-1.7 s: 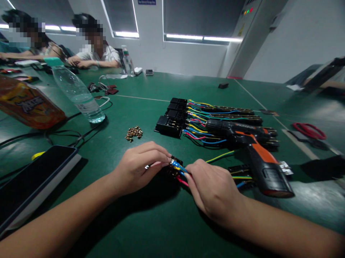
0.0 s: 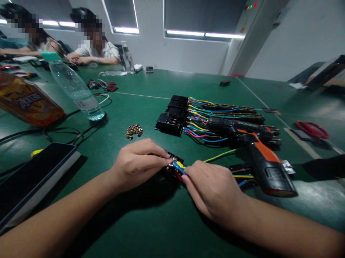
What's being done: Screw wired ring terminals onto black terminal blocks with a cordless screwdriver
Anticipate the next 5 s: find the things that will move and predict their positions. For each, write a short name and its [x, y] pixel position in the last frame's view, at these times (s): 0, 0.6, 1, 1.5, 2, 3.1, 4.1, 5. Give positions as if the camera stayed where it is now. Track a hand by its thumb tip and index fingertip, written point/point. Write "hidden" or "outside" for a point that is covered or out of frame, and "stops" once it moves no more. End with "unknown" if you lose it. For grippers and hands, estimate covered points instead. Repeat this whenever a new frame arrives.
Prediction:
left hand: [167, 164]/[171, 165] [167, 165]/[172, 165] [167, 166]/[171, 166] [168, 175]/[172, 169] [167, 172]/[168, 171] [167, 173]/[169, 173] stops
right hand: [186, 178]/[188, 184] [187, 178]/[187, 184] [186, 180]/[184, 182] stops

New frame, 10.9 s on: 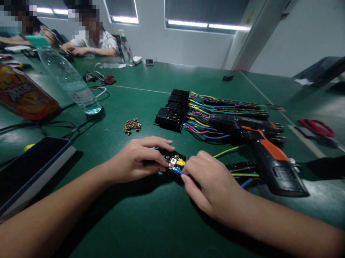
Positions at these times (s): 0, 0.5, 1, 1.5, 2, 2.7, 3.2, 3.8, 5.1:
black terminal block with colored wires: [173, 162] [173, 161] [173, 161] [173, 162] [174, 161] [173, 161] [172, 160] [172, 160] [177, 153]
left hand: [163, 168]/[168, 168] [163, 168]/[167, 169] [162, 168]/[167, 167] [165, 168]/[167, 170] [165, 167]/[167, 172] [166, 168]/[166, 171] [165, 166]/[165, 172] [166, 169]/[165, 170] [171, 159]/[170, 165]
right hand: [185, 176]/[186, 181] [185, 176]/[186, 181] [185, 176]/[186, 182] [185, 177]/[187, 181] [184, 177]/[186, 180] [190, 171]/[199, 164] [260, 152]/[260, 143] [252, 139]/[262, 118] unknown

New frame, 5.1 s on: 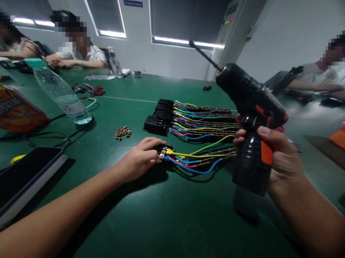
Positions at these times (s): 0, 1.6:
black terminal block with colored wires: [163, 153] [169, 140]
left hand: [158, 158]/[158, 163] [165, 145]/[166, 148]

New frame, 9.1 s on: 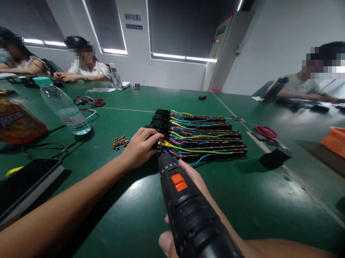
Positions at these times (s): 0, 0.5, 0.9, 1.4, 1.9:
black and orange cordless screwdriver: hidden [187, 205] [186, 204] [183, 201] [179, 204]

